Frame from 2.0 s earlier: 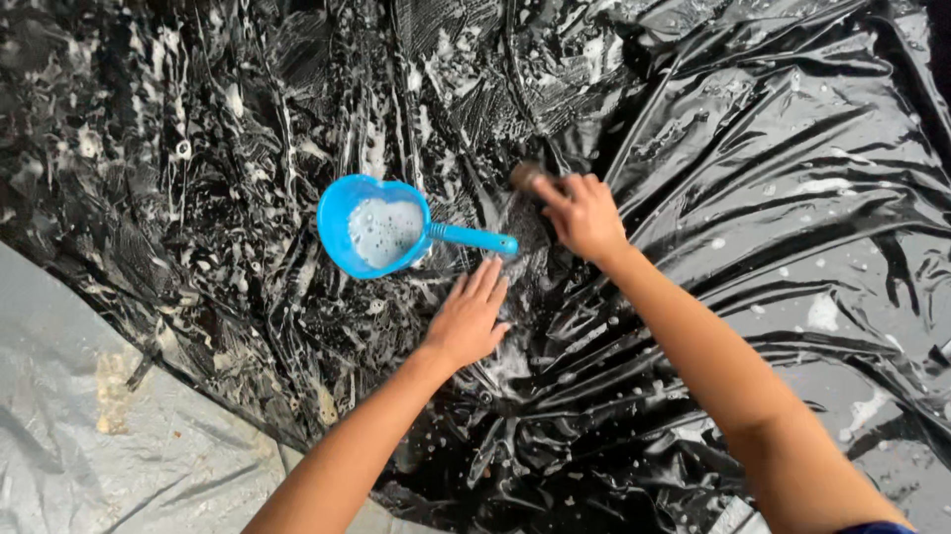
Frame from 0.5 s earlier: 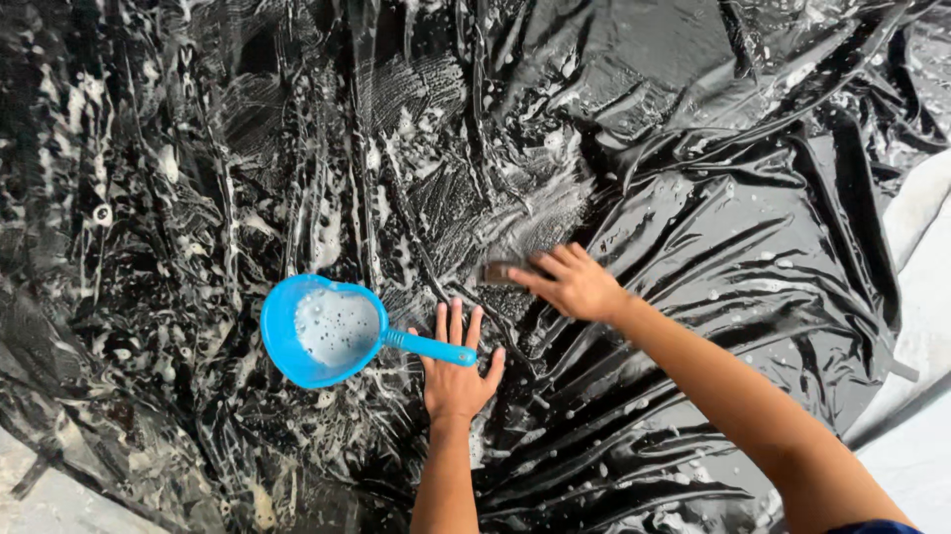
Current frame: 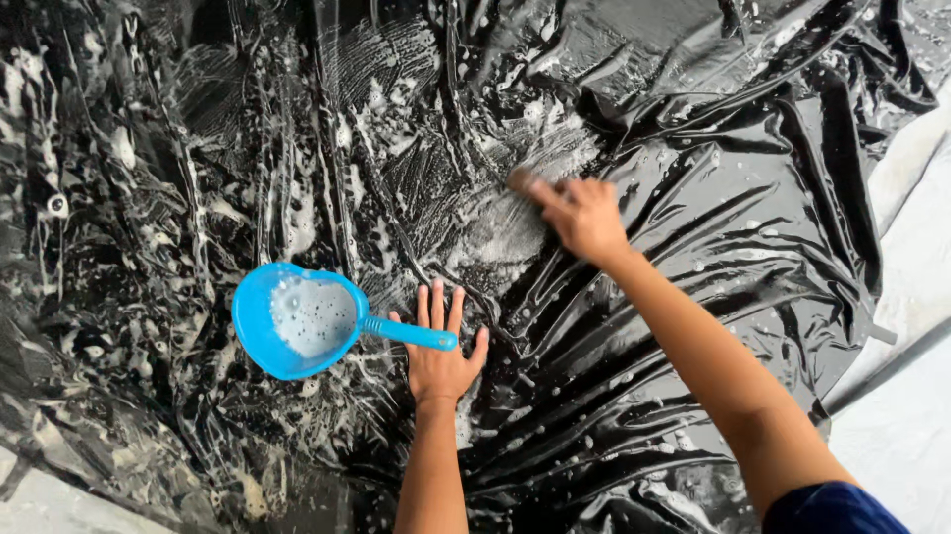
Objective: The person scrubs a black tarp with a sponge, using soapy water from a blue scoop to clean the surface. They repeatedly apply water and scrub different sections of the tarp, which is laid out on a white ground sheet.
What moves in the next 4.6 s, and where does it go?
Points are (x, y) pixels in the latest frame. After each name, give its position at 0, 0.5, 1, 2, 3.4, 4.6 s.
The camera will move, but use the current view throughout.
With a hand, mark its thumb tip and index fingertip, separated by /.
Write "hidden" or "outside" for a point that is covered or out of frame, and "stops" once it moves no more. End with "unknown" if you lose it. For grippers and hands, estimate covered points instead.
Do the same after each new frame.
small wooden scrub brush: (535, 188) (577, 153) (541, 196) stops
black tarp: (431, 252) (431, 252) (431, 252) (458, 229) (466, 234) (482, 248)
left hand: (483, 333)/(461, 287) (480, 325)/(456, 283) (479, 321)/(454, 280) (624, 332)/(607, 332) (677, 344)/(694, 342) (753, 385)/(739, 374)
right hand: (546, 208)/(533, 184) (573, 184)/(574, 153) (605, 255)/(596, 220) (662, 261)/(658, 264) (731, 304)/(741, 297) (772, 336)/(776, 316)

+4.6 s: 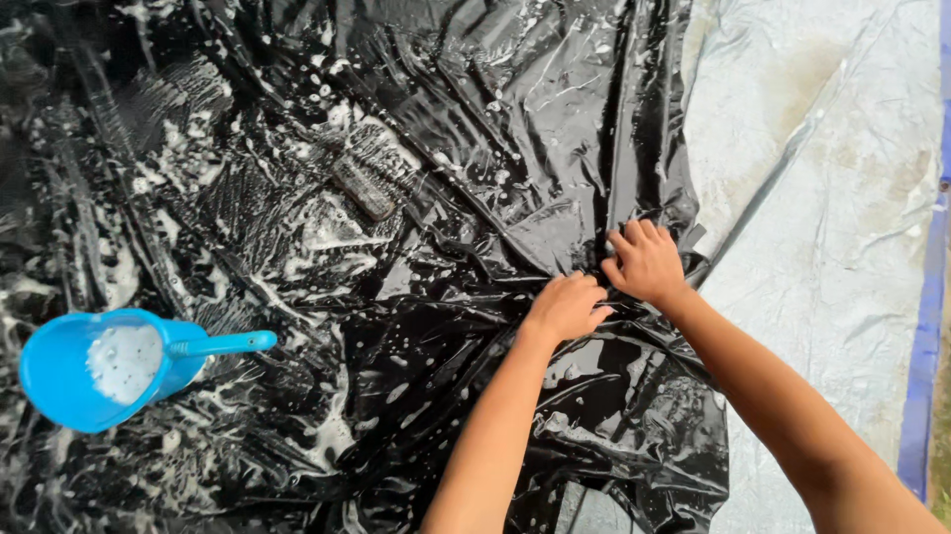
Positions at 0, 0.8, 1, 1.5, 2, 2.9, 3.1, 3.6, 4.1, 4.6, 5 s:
small wooden scrub brush: (363, 188) (337, 201) (337, 226) (164, 307) (164, 352) (303, 293) (303, 293) hidden hidden hidden hidden
black tarp: (342, 260) (269, 287) (269, 287) (269, 287) (269, 287) (269, 287) (255, 299) (259, 308) (253, 321) (247, 333) (258, 322)
blue heart-shaped scoop: (109, 368) (109, 368) (109, 368) (109, 368) (109, 368) (109, 368) (109, 368) (109, 368) (109, 368) (107, 357) (52, 318)
left hand: (610, 306)/(602, 301) (374, 342)/(342, 299) (370, 346)/(356, 311) (323, 411)/(341, 371) (222, 437)/(209, 410) (126, 383)/(60, 357) (134, 365)/(133, 370) (149, 377)/(114, 358) (167, 404)/(155, 410) (171, 398)/(174, 388) (124, 362)/(124, 362)
right hand: (613, 256)/(610, 236) (349, 221)/(356, 199) (350, 255)/(350, 220) (172, 338)/(166, 287) (172, 364)/(170, 341) (275, 265)/(241, 237) (266, 266)/(250, 245) (266, 319)/(243, 291) (259, 320)/(239, 303) (212, 304)/(224, 298) (220, 269)/(204, 230)

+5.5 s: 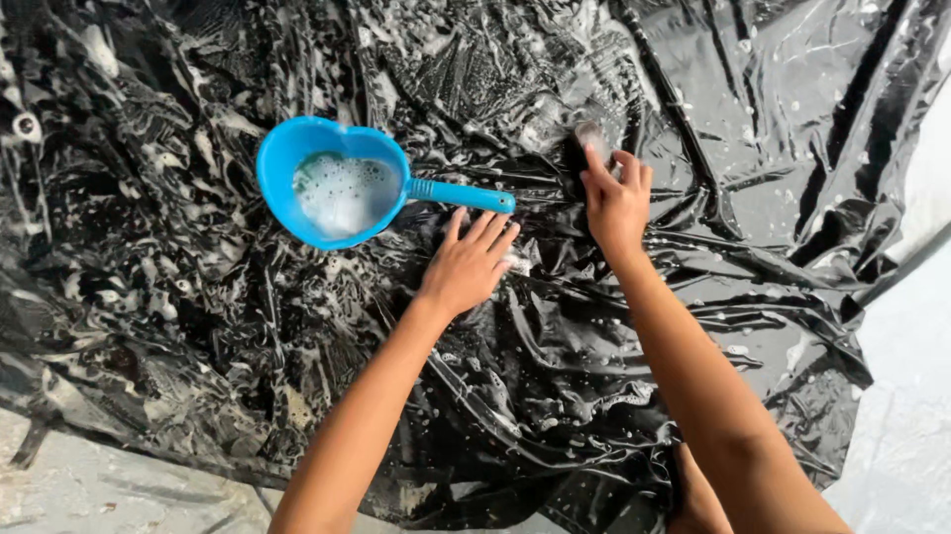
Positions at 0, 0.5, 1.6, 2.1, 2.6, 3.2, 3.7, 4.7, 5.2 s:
small wooden scrub brush: (593, 150) (610, 162) (631, 63) (589, 52) (641, 47) (613, 106) (681, 51) (670, 98) (673, 54)
left hand: (508, 264)/(516, 227) (510, 252)/(485, 186) (571, 200)/(548, 141) (585, 171)/(541, 66) (594, 172)/(550, 75) (605, 152)/(565, 83) (607, 166)/(563, 74) (603, 159)/(555, 92) (663, 133)/(619, 62)
right hand: (586, 175)/(587, 151) (609, 194)/(610, 161) (621, 100)/(626, 62) (585, 93)/(582, 54) (629, 87)/(635, 52) (614, 138)/(601, 108) (658, 96)/(674, 56) (668, 135)/(663, 104) (673, 78)/(664, 62)

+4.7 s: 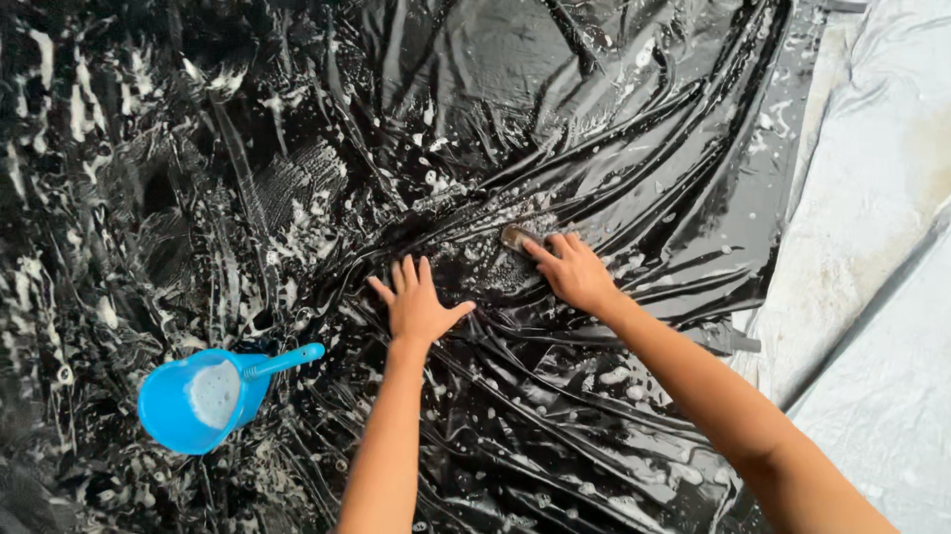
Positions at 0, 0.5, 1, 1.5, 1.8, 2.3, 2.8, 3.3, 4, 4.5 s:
small wooden scrub brush: (523, 242) (521, 204) (521, 189) (580, 213) (595, 210) (575, 178) (538, 180) (575, 169) (605, 175) (597, 226)
black tarp: (386, 267) (386, 267) (386, 267) (386, 267) (386, 267) (386, 267) (431, 255) (436, 258) (484, 198) (484, 198)
left hand: (473, 307)/(425, 260) (514, 278)/(469, 226) (518, 294)/(530, 250) (557, 316)/(521, 243) (587, 312)/(562, 247) (522, 201)/(499, 175) (508, 210)/(512, 202) (449, 186)/(445, 184) (537, 279)/(503, 212) (600, 291)/(609, 251)
right hand: (540, 266)/(526, 243) (534, 217)/(524, 206) (535, 217)/(519, 191) (600, 231)/(582, 213) (607, 225)/(601, 214) (583, 205)/(574, 179) (554, 204)/(538, 179) (587, 197)/(580, 172) (610, 203)/(606, 178) (616, 246)/(602, 229)

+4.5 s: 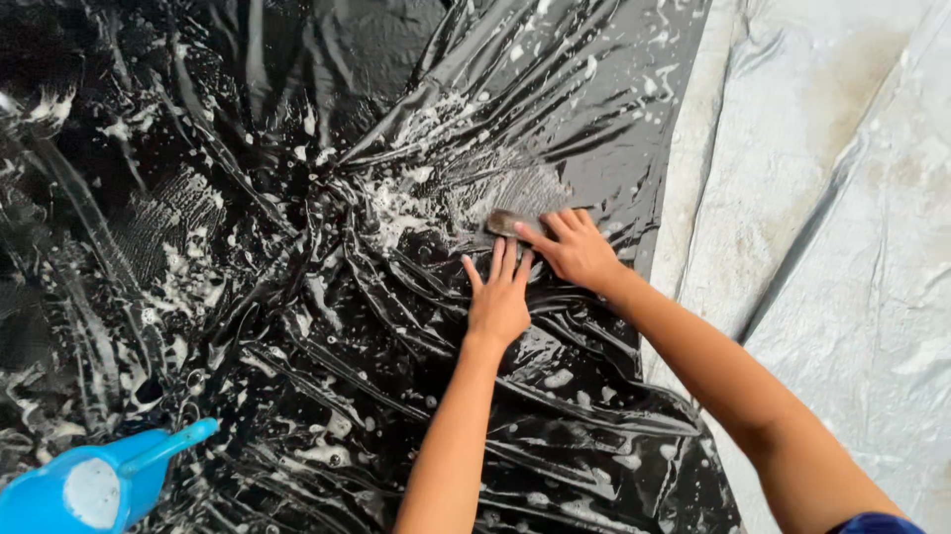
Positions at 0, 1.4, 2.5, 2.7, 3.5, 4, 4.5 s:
small wooden scrub brush: (513, 225) (648, 129) (492, 146) (473, 100) (580, 210) (612, 218) (594, 272)
black tarp: (334, 267) (334, 267) (334, 267) (334, 267) (334, 267) (334, 267) (348, 330)
left hand: (524, 296)/(528, 251) (581, 247)/(565, 209) (524, 255)/(466, 173) (524, 249)/(461, 171) (521, 246)/(469, 175) (594, 332)/(594, 329) (588, 363)/(582, 351)
right hand: (535, 245)/(518, 229) (639, 162)/(646, 130) (508, 171)/(493, 145) (490, 135)/(474, 99) (589, 240)/(583, 216) (617, 248)/(617, 220) (603, 301)/(599, 274)

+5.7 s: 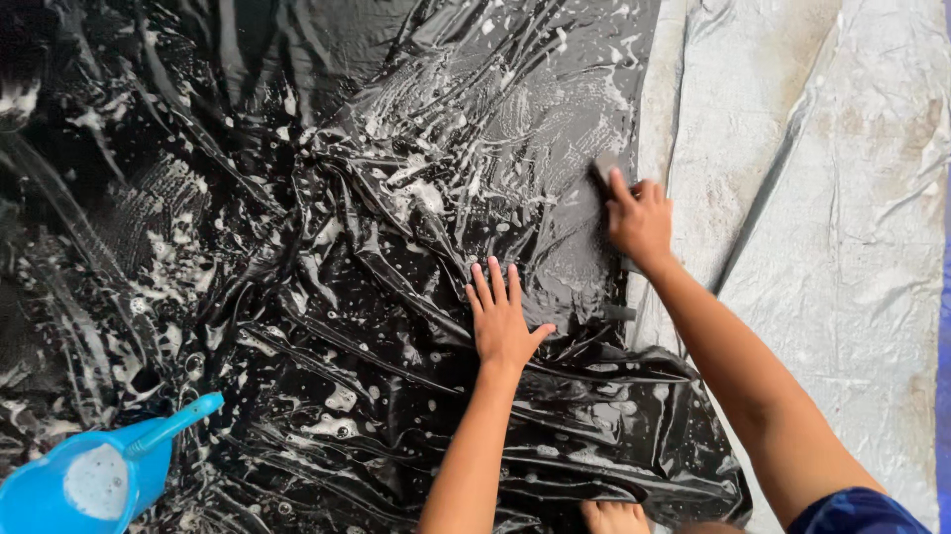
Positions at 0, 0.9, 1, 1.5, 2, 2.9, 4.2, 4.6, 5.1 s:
small wooden scrub brush: (611, 175) (502, 257) (507, 259) (469, 271) (441, 258) (385, 254) (330, 380) (387, 317) (368, 237)
left hand: (555, 329)/(511, 268) (531, 334)/(495, 283) (529, 335)/(480, 290) (495, 334)/(446, 286) (462, 363)/(391, 314) (431, 360)/(402, 309) (404, 405)/(374, 382) (392, 370)/(368, 339) (394, 309)/(333, 266)
right hand: (609, 203)/(610, 171) (523, 282)/(501, 258) (531, 274)/(509, 258) (489, 290)/(467, 274) (465, 277)/(439, 254) (407, 268)/(379, 254) (357, 379)/(329, 379) (419, 332)/(389, 305) (382, 259)/(384, 223)

